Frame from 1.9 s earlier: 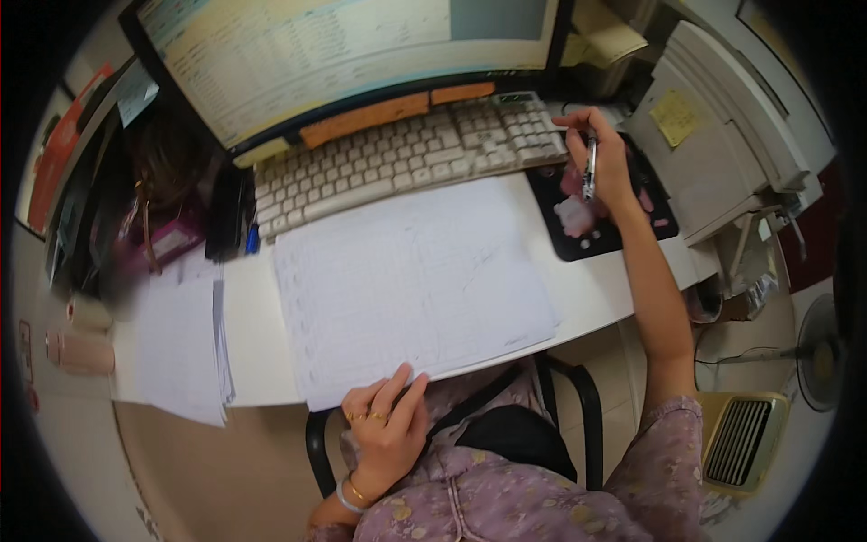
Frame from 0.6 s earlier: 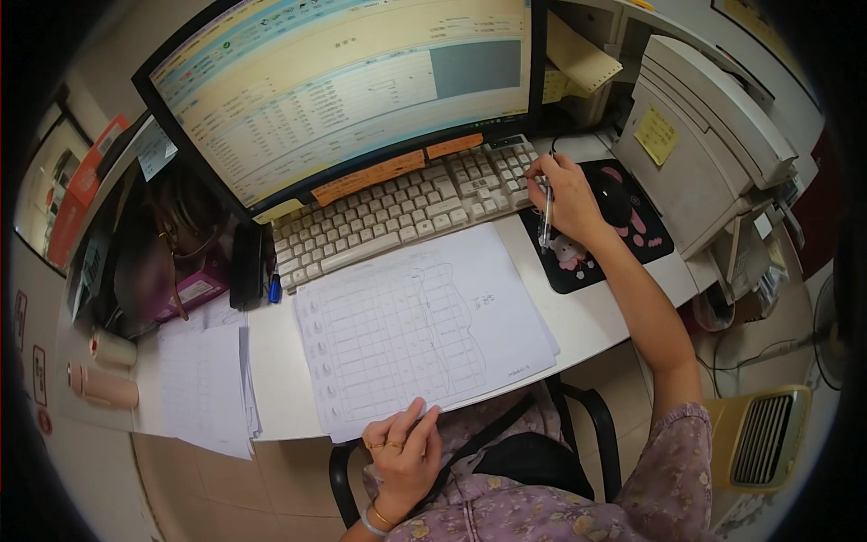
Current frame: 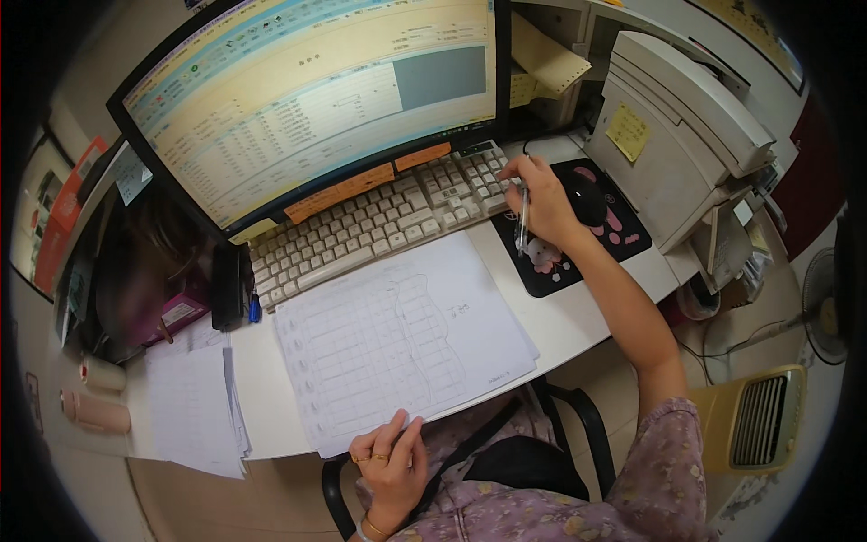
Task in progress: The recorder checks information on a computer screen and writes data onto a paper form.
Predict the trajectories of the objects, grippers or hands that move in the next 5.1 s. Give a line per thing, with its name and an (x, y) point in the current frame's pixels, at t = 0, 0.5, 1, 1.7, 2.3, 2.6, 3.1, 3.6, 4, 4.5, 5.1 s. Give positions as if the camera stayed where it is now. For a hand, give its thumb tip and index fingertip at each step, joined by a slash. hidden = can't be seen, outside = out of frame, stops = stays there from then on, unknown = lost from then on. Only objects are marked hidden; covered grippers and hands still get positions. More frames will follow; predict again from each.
clear pen with black grip: (523, 218) (499, 253) (516, 221) (503, 251) (520, 222) (468, 244) (447, 227) (505, 225) (503, 240) (516, 240) (517, 241)
left hand: (405, 440)/(413, 422) (413, 440)/(415, 423) (412, 440)/(415, 422) (420, 440)/(422, 419) (415, 440)/(419, 422) (410, 439)/(415, 423) (405, 440)/(412, 423) (408, 439)/(412, 422) (411, 440)/(415, 422) (421, 438)/(425, 419) (423, 439)/(426, 420)
right hand: (507, 192)/(505, 176) (467, 226)/(465, 209) (494, 192)/(496, 180) (468, 235)/(464, 213) (493, 195)/(489, 181) (439, 225)/(435, 205) (419, 208)/(429, 189) (486, 199)/(483, 185) (472, 213)/(474, 198) (485, 212)/(482, 202) (488, 213)/(480, 205)

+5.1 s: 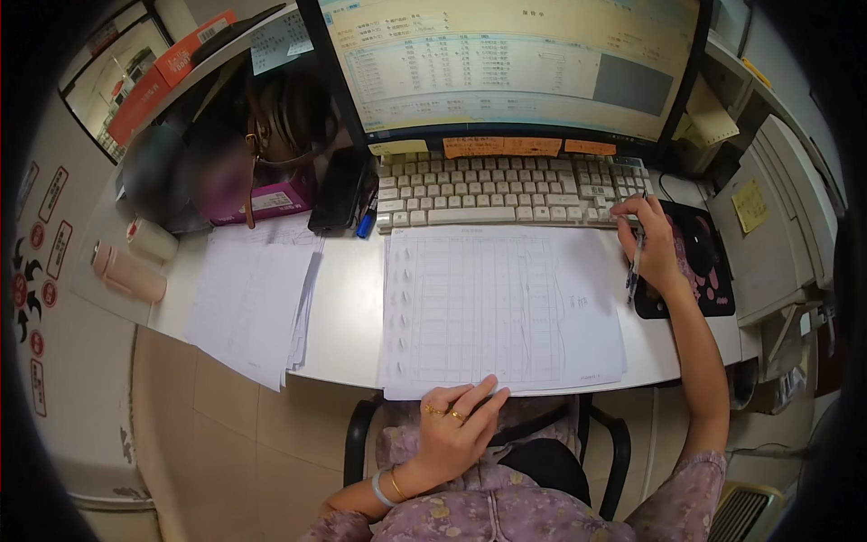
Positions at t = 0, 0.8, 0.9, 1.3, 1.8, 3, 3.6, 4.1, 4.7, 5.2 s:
clear pen with black grip: (635, 260) (632, 267) (632, 269) (630, 270) (595, 379) (611, 398) (606, 381) stops
paper form with full-page table and wavy pen line: (499, 310) (499, 310) (499, 310) (499, 310) (499, 310) (491, 312) (479, 316) (468, 316) (457, 309) (456, 307)
left hand: (484, 411)/(500, 393) (464, 410)/(479, 389) (431, 388)/(441, 363) (425, 389)/(418, 355) (428, 391)/(427, 364) (355, 363)/(366, 348) (374, 366)/(359, 328) (347, 360)/(345, 340) (341, 365)/(336, 349) (338, 364)/(335, 351)
right hand: (619, 224)/(617, 214) (611, 231)/(609, 222) (610, 234)/(609, 227) (604, 239)/(602, 230) (574, 404)/(568, 348) (588, 389)/(589, 382) (586, 373)/(585, 353) (590, 368)/(586, 360) (591, 369)/(587, 355) (590, 367)/(588, 353)

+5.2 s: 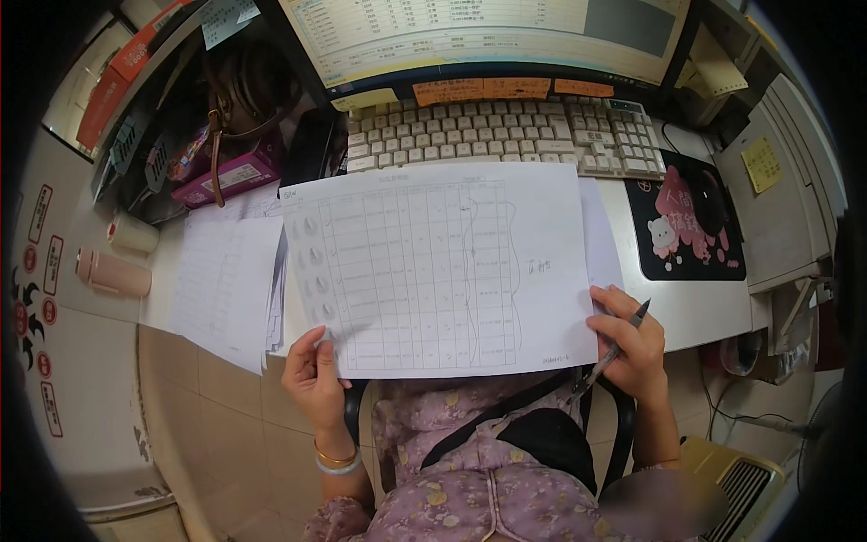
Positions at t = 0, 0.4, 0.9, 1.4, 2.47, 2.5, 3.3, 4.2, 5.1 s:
paper form with full-page table and wavy pen line: (443, 270) (441, 270) (438, 269) (424, 268) (244, 284) (245, 285) (235, 281) stops
left hand: (320, 342)/(316, 327) (319, 341)/(316, 328) (321, 340)/(318, 327) (311, 343)/(309, 329) (181, 308)/(174, 301) (180, 307)/(172, 300) (203, 298)/(180, 286) (472, 375)/(474, 344) (474, 378)/(481, 334)
right hand: (593, 334)/(591, 320) (592, 333)/(590, 319) (593, 329)/(593, 317) (586, 326)/(591, 316) (577, 326)/(583, 319) (576, 326)/(583, 319) (585, 324)/(590, 318) stops

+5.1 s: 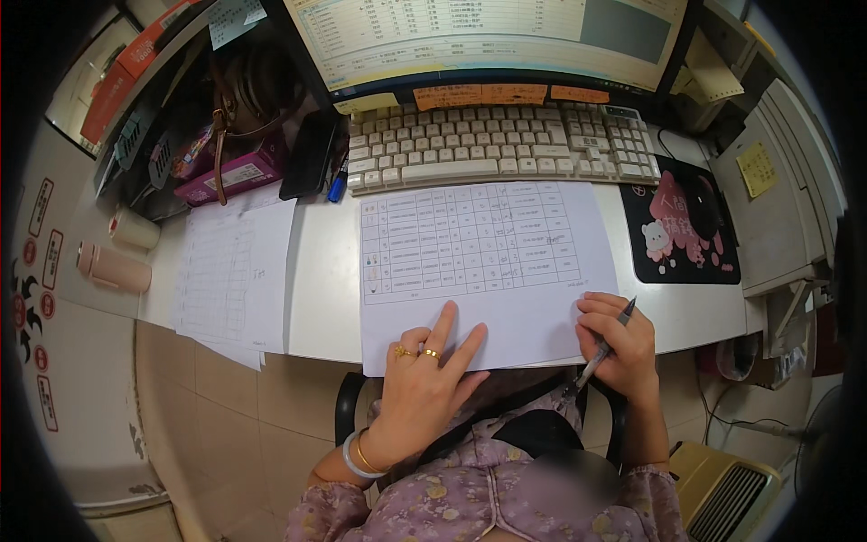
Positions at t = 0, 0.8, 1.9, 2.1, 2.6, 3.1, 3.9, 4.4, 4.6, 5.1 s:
clear pen with black grip: (601, 350) (611, 348) (606, 347) (606, 344) (605, 342) (648, 253) (631, 221) (641, 213) (665, 212) (648, 200)
left hand: (469, 377)/(476, 333) (419, 383)/(391, 318) (500, 375)/(488, 312) (501, 369)/(492, 309) (498, 356)/(485, 307) (492, 349)/(485, 306) (488, 354)/(487, 314) (480, 353)/(481, 311) (479, 359)/(481, 318) (470, 358)/(466, 318)
right hand: (579, 329)/(582, 320) (592, 323)/(598, 308) (586, 322)/(592, 310) (588, 320)/(593, 308) (588, 324)/(592, 314) (619, 234)/(617, 210) (611, 197)/(613, 185) (622, 181)/(622, 166) (648, 165)/(642, 160) (649, 170)/(644, 162)

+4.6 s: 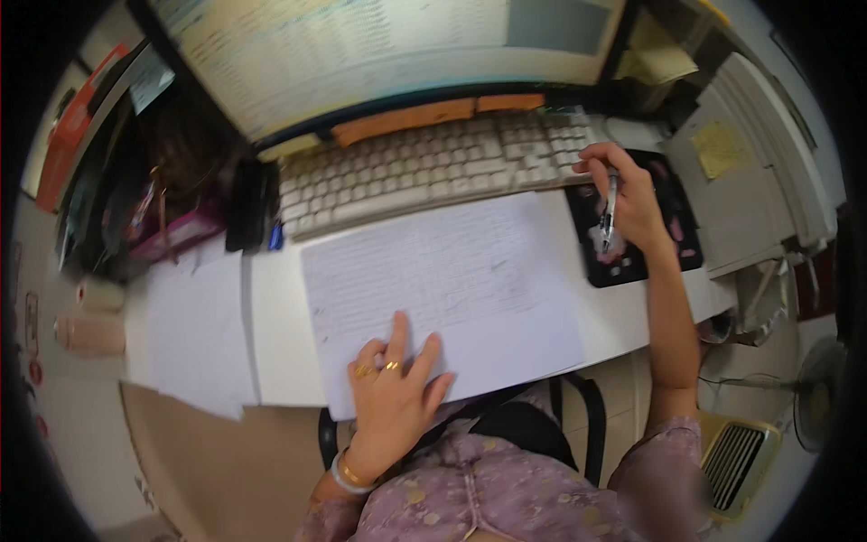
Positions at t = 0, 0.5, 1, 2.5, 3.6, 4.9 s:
clear pen with black grip: (610, 209) (591, 197) (566, 218) (582, 221) (557, 225) (573, 229)
right hand: (586, 162)/(580, 157) (590, 165)/(583, 157) (548, 179)/(549, 168) (556, 179)/(560, 172) (534, 192)/(539, 177) (547, 193)/(551, 185)

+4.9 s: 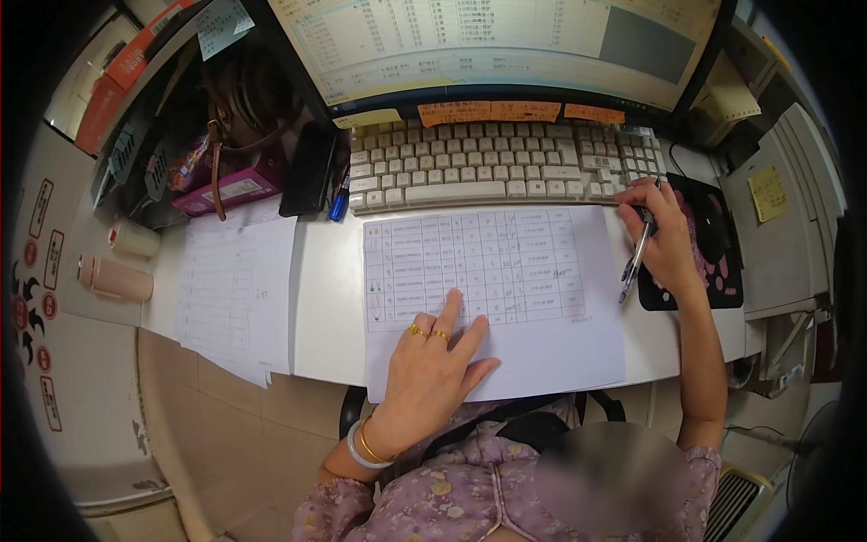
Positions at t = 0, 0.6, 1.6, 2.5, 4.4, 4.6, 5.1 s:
clear pen with black grip: (638, 251) (636, 255) (654, 245) (580, 232) (572, 236) (585, 228) (613, 255)
right hand: (620, 211)/(624, 203) (618, 210)/(623, 200) (598, 214)/(585, 217) (513, 245)/(540, 251) (513, 243)/(539, 256) (521, 235)/(543, 248) (545, 234)/(543, 246)

